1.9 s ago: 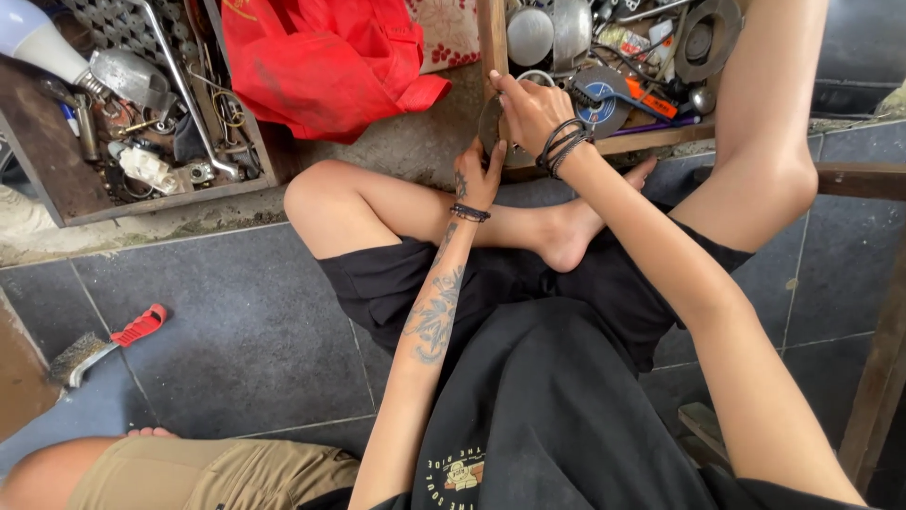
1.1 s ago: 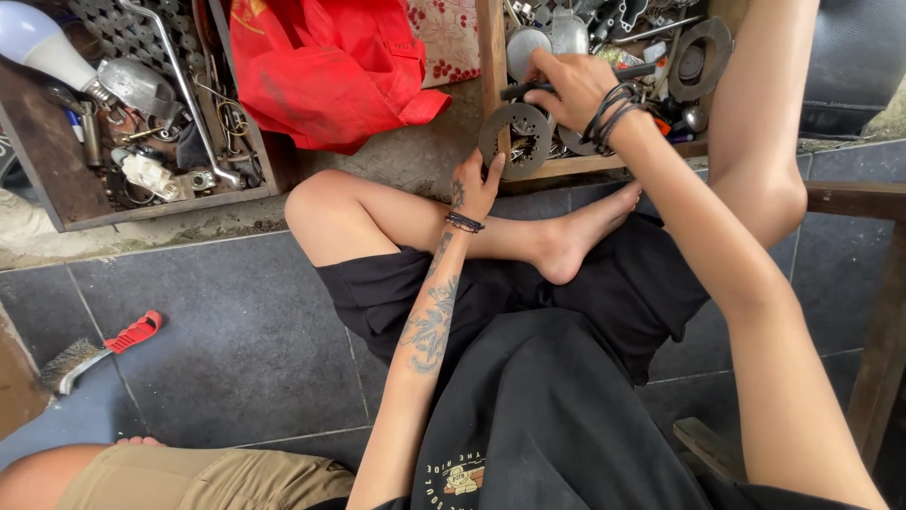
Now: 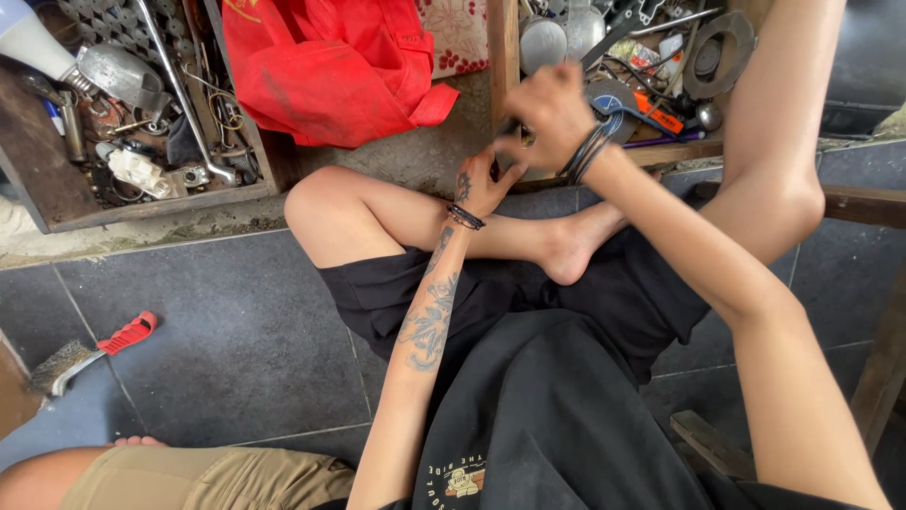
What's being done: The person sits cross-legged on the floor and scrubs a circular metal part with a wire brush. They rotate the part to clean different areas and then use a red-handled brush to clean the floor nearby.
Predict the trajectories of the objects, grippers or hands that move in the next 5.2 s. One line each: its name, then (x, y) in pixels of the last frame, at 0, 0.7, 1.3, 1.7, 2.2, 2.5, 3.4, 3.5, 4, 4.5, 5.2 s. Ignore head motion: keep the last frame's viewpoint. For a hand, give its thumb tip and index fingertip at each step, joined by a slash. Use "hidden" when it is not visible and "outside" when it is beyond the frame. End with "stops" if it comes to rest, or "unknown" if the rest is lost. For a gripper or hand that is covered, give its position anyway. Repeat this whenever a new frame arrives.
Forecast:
flat toothed metal ring: (507, 147) (509, 145) (525, 146) (525, 141) (525, 140) (514, 142) (528, 141) (529, 139) (528, 139) (530, 137) (520, 139)
black-handled wire brush: (566, 78) (567, 74) (579, 78) (587, 75) (580, 68) (581, 73) (606, 154) (607, 150) (603, 134) (597, 194) (554, 196)
left hand: (525, 164)/(504, 168) (525, 164)/(501, 175) (526, 165)/(507, 167) (525, 163)/(509, 157) (527, 162)/(509, 159) (525, 164)/(501, 170) (517, 109)/(495, 131) (517, 108)/(495, 130) (513, 112)/(489, 133) (513, 111)/(491, 131) (518, 107)/(483, 130)
right hand: (495, 144)/(512, 115) (487, 146)/(508, 118) (497, 113)/(535, 99) (499, 126)/(531, 110) (505, 105)/(539, 90) (493, 141)/(510, 115) (570, 147)/(574, 151) (573, 136)/(576, 140) (589, 124)/(597, 121) (555, 171)/(557, 167) (511, 178)/(516, 172)

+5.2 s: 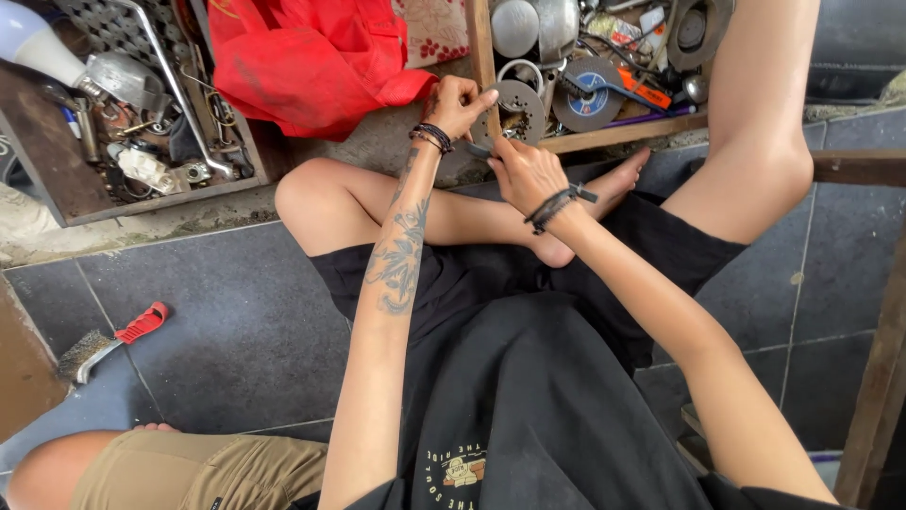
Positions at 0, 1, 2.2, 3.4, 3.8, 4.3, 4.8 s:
flat toothed metal ring: (504, 122) (504, 116) (472, 133) (495, 142) (494, 143) (494, 129) (494, 130)
black-handled wire brush: (538, 176) (742, 242) (575, 168) (525, 140) (529, 130) (527, 152) (528, 150)
left hand: (499, 89)/(467, 114) (521, 135)/(515, 112) (444, 128)/(442, 120) (481, 142)/(470, 159) (480, 140)/(462, 159) (480, 100)/(465, 126) (481, 101)/(463, 127)
right hand: (494, 159)/(499, 153) (723, 240)/(750, 214) (578, 176)/(575, 146) (529, 144)/(526, 120) (534, 135)/(531, 119) (526, 158)/(526, 134) (529, 156)/(525, 128)

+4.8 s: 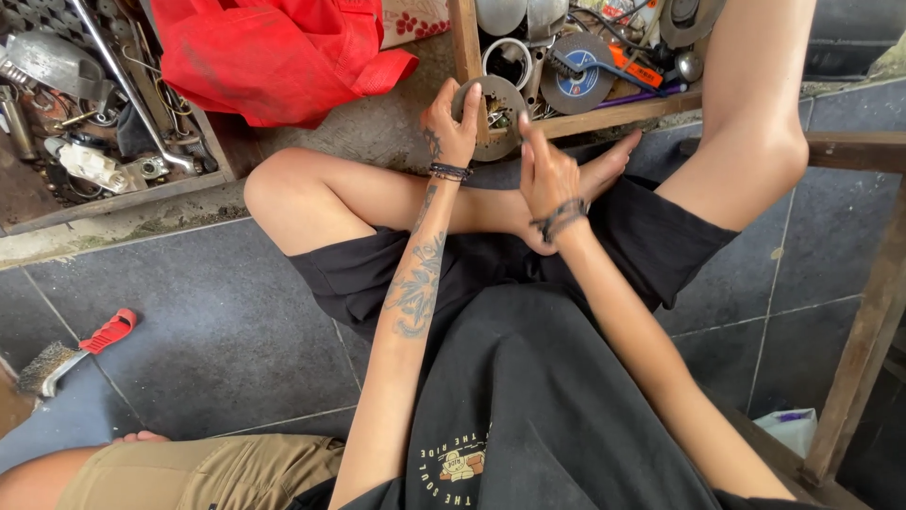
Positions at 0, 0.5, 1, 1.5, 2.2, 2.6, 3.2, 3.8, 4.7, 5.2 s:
black-handled wire brush: (525, 139) (524, 119) (518, 99) (524, 101) (524, 142) (522, 156) (534, 121) (521, 158) (524, 112) (526, 99)
left hand: (476, 86)/(456, 114) (477, 87)/(460, 114) (479, 85)/(463, 111) (479, 86)/(462, 111) (477, 86)/(461, 113) (478, 86)/(461, 112) (467, 92)/(458, 82) (481, 75)/(459, 100) stops
right hand: (527, 145)/(522, 114) (526, 125)/(520, 99) (523, 110)/(516, 84) (529, 105)/(523, 80) (524, 149)/(520, 124) (526, 158)/(626, 139) (529, 119)/(521, 94) (529, 115)/(520, 96) (522, 111)/(515, 99) (529, 99)/(519, 83)

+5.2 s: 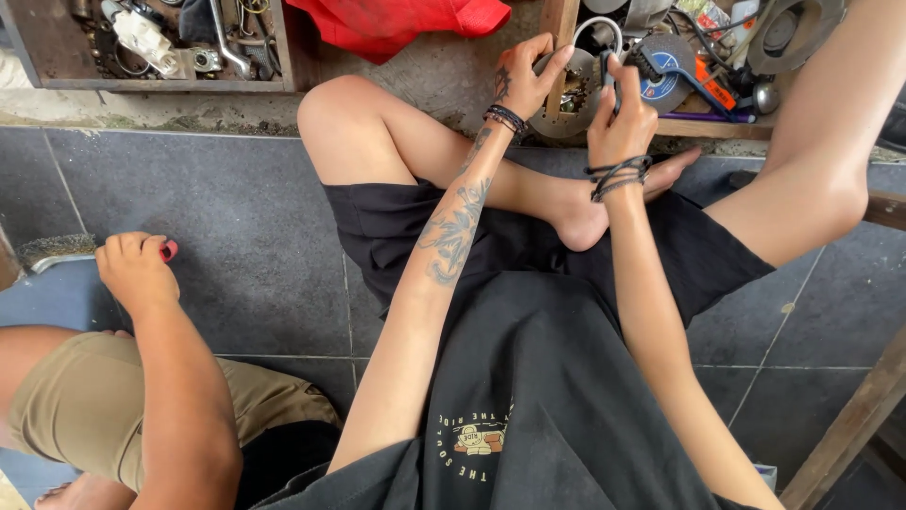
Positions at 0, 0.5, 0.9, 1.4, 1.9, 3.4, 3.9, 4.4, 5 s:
black-handled wire brush: (610, 82) (672, 121) (619, 117) (600, 97) (592, 127) (625, 104) (627, 88) (627, 95) (606, 108)
left hand: (570, 49)/(537, 68) (562, 53)/(541, 73) (550, 66)/(539, 93) (548, 69)/(541, 97) (544, 70)/(539, 96) (566, 112)/(531, 93) (560, 104)/(549, 61) (560, 103)/(530, 55) (560, 106)/(527, 64)
right hand: (614, 82)/(608, 64) (648, 126)/(667, 113) (628, 121)/(630, 114) (611, 96)/(605, 76) (594, 133)/(589, 111) (625, 100)/(627, 84) (605, 52)/(597, 58) (601, 61)/(592, 69) (571, 83)/(568, 86)

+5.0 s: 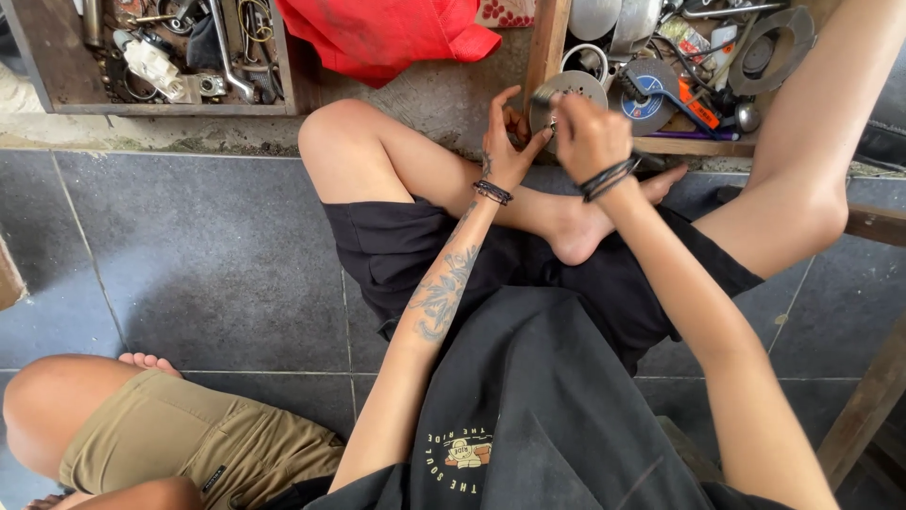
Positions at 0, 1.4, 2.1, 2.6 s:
black-handled wire brush: (595, 130) (597, 54) (605, 44) (605, 47)
right hand: (561, 107)/(558, 110) (577, 88)/(558, 94) (581, 59)/(577, 58) (576, 62)/(574, 65)

